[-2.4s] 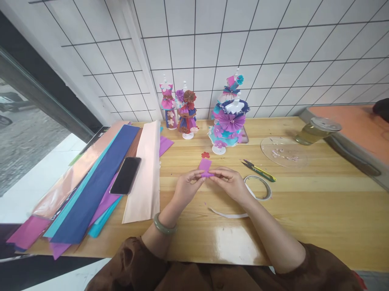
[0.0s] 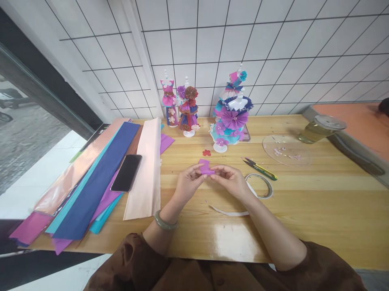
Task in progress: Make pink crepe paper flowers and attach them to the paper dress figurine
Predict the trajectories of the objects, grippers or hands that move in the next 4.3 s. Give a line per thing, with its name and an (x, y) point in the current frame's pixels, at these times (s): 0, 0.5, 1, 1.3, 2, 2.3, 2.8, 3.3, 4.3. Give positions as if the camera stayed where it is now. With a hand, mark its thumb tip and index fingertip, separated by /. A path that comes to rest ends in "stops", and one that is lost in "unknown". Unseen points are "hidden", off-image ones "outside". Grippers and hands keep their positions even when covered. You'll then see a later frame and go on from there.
left hand: (208, 177)/(206, 165) (206, 177)/(210, 174) (207, 177)/(210, 175) (207, 177)/(210, 176) (206, 176)/(207, 174) (207, 176)/(207, 173) (208, 177)/(203, 160) (207, 177)/(204, 164) (209, 177)/(210, 174)

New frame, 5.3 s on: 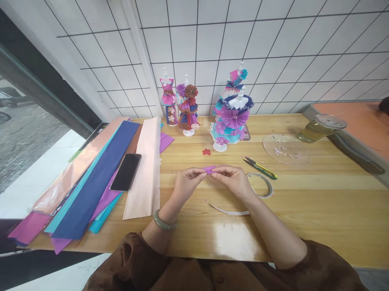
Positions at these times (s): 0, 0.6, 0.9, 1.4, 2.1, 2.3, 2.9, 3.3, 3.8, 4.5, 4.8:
pink-purple crepe paper strip: (208, 170) (208, 170) (207, 170) (208, 170) (208, 169) (208, 169) (207, 170) (207, 167) (207, 167) (208, 162) (207, 161)
left hand: (207, 175)/(207, 173) (208, 176)/(204, 163) (208, 176)/(204, 161) (207, 176)/(204, 163) (207, 177)/(210, 175) (207, 177)/(209, 175) (207, 177)/(209, 175) (209, 177)/(208, 170) (209, 178)/(209, 176) stops

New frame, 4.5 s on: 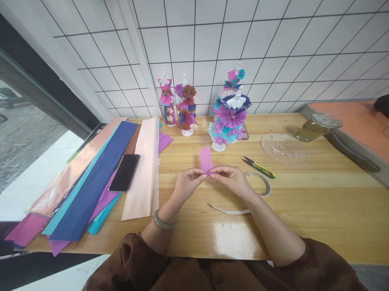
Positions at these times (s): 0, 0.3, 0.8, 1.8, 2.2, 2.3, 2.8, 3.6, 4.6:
pink-purple crepe paper strip: (207, 162) (205, 161) (205, 163) (204, 164) (205, 168) (205, 167) (209, 172) (207, 169) (205, 162)
left hand: (208, 177)/(208, 175) (207, 176)/(207, 175) (208, 176)/(205, 167) (206, 177)/(205, 167) (206, 176)/(209, 172) stops

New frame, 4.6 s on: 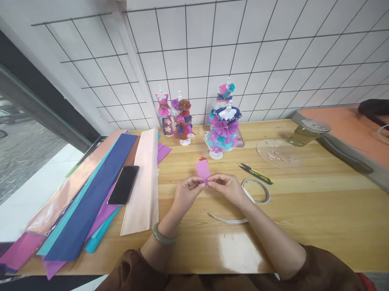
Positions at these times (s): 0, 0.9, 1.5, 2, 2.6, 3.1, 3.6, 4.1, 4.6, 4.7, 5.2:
pink-purple crepe paper strip: (203, 171) (204, 172) (205, 173) (202, 176) (204, 181) (204, 182) (203, 175) stops
left hand: (206, 186)/(205, 183) (205, 184)/(205, 184) (206, 186)/(204, 174) (204, 186)/(205, 177) (203, 185)/(206, 183) (204, 185)/(206, 181) (205, 184)/(206, 183) (205, 184)/(204, 183) (205, 185)/(200, 171) (205, 185)/(201, 171) (204, 185)/(203, 175)

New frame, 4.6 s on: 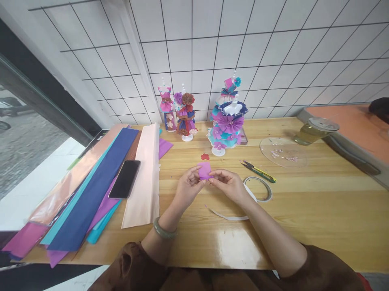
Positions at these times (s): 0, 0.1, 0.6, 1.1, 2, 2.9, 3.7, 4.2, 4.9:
left hand: (207, 181)/(202, 167) (207, 181)/(203, 168) (205, 181)/(205, 172) (206, 181)/(208, 179) (206, 181)/(206, 179) (208, 183)/(205, 170) (208, 183)/(207, 172) (206, 181)/(207, 176) (206, 181)/(208, 178)

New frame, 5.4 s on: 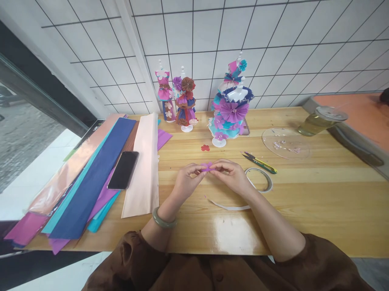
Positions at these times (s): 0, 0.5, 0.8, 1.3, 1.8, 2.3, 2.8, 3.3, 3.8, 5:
left hand: (207, 173)/(209, 170) (206, 173)/(208, 170) (206, 173)/(207, 170) (207, 173)/(206, 171) (207, 174)/(202, 157) (207, 174)/(202, 157) (206, 173)/(203, 160) (205, 172)/(208, 168) (205, 172)/(208, 168) (207, 173)/(206, 172)

